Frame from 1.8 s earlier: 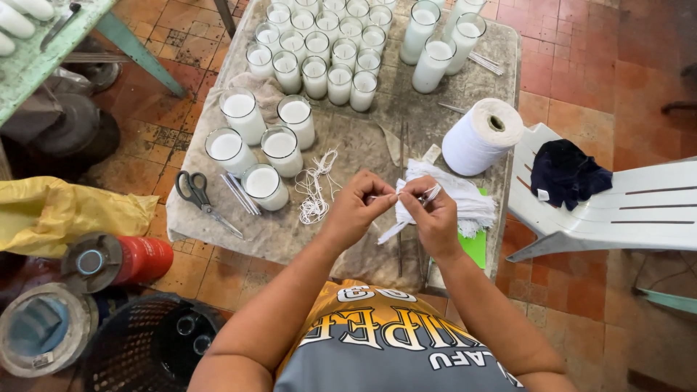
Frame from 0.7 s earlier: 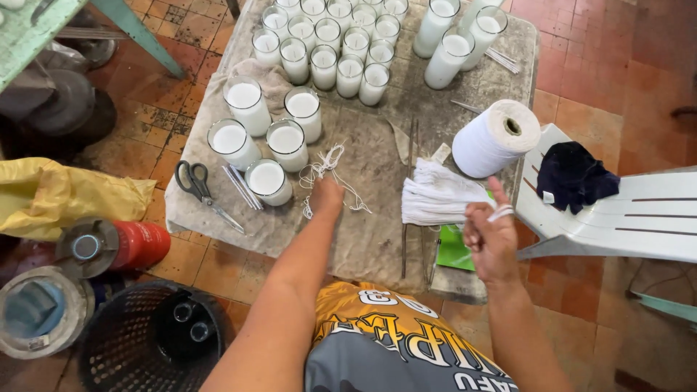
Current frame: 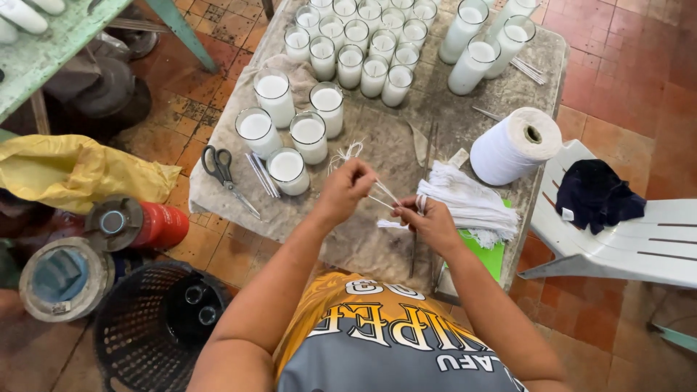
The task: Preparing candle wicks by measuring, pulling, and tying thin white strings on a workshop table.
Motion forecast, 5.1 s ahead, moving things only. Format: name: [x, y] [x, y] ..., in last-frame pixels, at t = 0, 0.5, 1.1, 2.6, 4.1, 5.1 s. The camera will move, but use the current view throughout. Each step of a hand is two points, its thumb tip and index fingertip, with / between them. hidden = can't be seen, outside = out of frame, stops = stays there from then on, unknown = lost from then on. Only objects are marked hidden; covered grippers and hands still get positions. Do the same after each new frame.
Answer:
small bundle of white wick strings: [407, 218] [437, 212] [426, 222] [429, 267] [423, 256] [423, 230]
tangle of thin white string: [348, 161] [352, 186] [347, 191] stops
left hand: [373, 178]/[372, 178] [334, 149]/[336, 153] [408, 229]/[413, 214] [335, 229]/[330, 231] [336, 234]/[329, 233] [418, 224]/[417, 215]
right hand: [396, 211]/[395, 207] [416, 218]/[414, 212] [410, 216]/[408, 215] [429, 259]/[429, 260] [425, 231]/[421, 233] [421, 216]/[414, 217]

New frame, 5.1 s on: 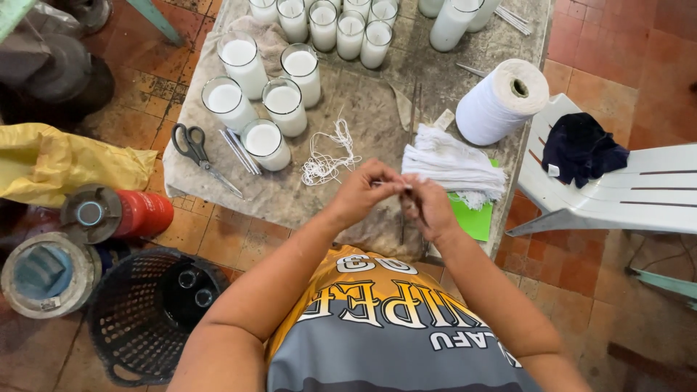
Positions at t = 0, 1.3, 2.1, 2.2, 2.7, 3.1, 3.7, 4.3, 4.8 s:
small bundle of white wick strings: [409, 194] [418, 174] [417, 179] [400, 182] [407, 188] [415, 217] [419, 226] [418, 225] [444, 200]
left hand: [403, 187]/[402, 178] [407, 169]/[405, 163] [369, 195]/[364, 194] [384, 181]/[381, 185] [355, 182]/[347, 192] [317, 195]/[316, 189] [368, 219]/[361, 215] [347, 198]/[344, 197] [330, 197]/[324, 194]
right hand: [407, 180]/[399, 181] [429, 163]/[424, 173] [404, 181]/[404, 153] [384, 196]/[378, 175] [402, 179]/[399, 182] [425, 205]/[421, 207] [432, 211]/[430, 212] [429, 214]/[427, 215] [450, 182]/[454, 181]

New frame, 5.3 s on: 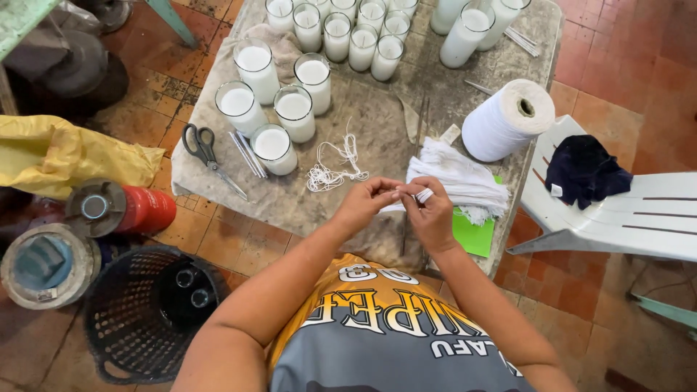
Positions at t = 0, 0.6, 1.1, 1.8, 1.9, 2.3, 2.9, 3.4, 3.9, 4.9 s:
small bundle of white wick strings: [408, 203] [393, 218] [429, 181] [400, 195] [402, 200] [474, 210] [428, 187] [413, 182] [440, 200] [427, 222]
tangle of thin white string: [333, 169] [333, 169] [333, 169] [333, 169] [333, 169] [344, 167] [329, 152] [354, 164] [348, 166] [313, 176]
left hand: [402, 194]/[402, 183] [398, 173]/[395, 169] [401, 179]/[399, 176] [408, 179]/[409, 173] [412, 190]/[409, 184] [350, 139]/[351, 139] [417, 136]/[409, 137] [331, 92]/[326, 86] [351, 178]/[345, 184] [331, 198]/[327, 197]
right hand: [401, 191]/[400, 188] [400, 182]/[403, 180] [405, 174]/[410, 172] [396, 195]/[410, 198] [404, 203]/[408, 204] [495, 192]/[514, 156] [417, 176]/[424, 147] [400, 156]/[399, 156] [426, 203]/[425, 203] [417, 213]/[418, 217]

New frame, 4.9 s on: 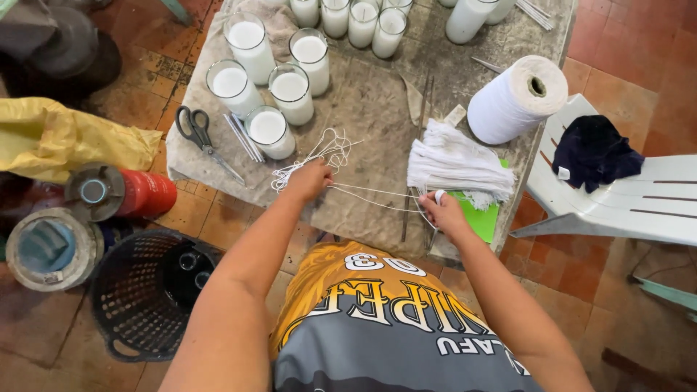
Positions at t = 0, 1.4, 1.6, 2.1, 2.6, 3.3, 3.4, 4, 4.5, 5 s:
small bundle of white wick strings: [431, 207] [434, 181] [410, 202] [433, 169] [413, 188] [444, 182] [461, 186] [413, 179] [427, 195] [455, 208]
tangle of thin white string: [320, 159] [320, 159] [320, 159] [320, 159] [320, 159] [320, 159] [300, 167] [337, 142] [338, 185] [314, 168]
left hand: [331, 183]/[328, 182] [407, 179]/[405, 174] [414, 194]/[416, 185] [402, 167]/[401, 160] [409, 169]/[406, 161] [383, 146]/[383, 140] [359, 151]/[358, 150] [399, 173]/[389, 170] [351, 183]/[344, 184] [316, 189]/[312, 185]
right hand: [421, 198]/[421, 202] [409, 174]/[411, 172] [404, 177]/[403, 185] [407, 169]/[408, 170] [411, 167]/[416, 166] [486, 148]/[476, 121] [539, 143]/[549, 114] [389, 185]/[393, 164] [444, 160]/[436, 163] [500, 192]/[503, 194]

